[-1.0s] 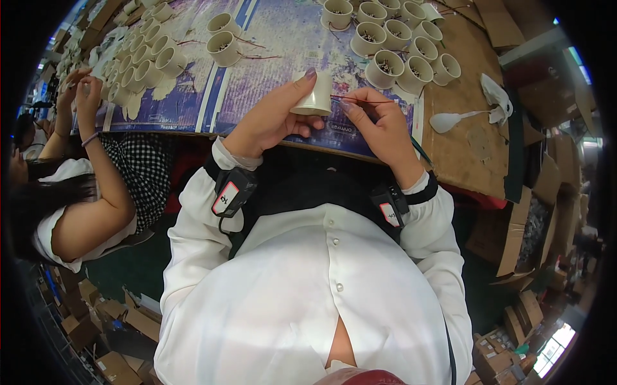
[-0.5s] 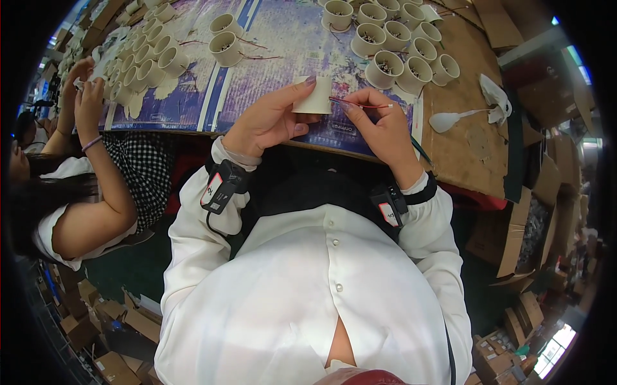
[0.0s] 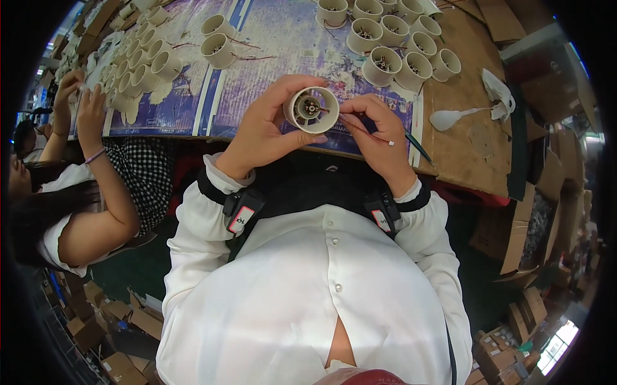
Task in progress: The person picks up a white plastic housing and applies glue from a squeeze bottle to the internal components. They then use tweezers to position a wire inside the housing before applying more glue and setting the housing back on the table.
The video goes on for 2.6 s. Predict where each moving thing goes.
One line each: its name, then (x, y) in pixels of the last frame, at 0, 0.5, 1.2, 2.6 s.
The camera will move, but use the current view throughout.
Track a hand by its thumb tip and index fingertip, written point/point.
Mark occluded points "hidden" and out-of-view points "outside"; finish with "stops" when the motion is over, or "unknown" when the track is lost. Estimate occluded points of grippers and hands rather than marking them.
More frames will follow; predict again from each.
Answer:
left hand: (320, 137)/(319, 79) (321, 145)/(327, 91) (314, 135)/(310, 74) (316, 116)/(304, 81)
right hand: (342, 119)/(341, 107) (339, 123)/(340, 115) (340, 119)/(345, 110) (339, 132)/(332, 120)

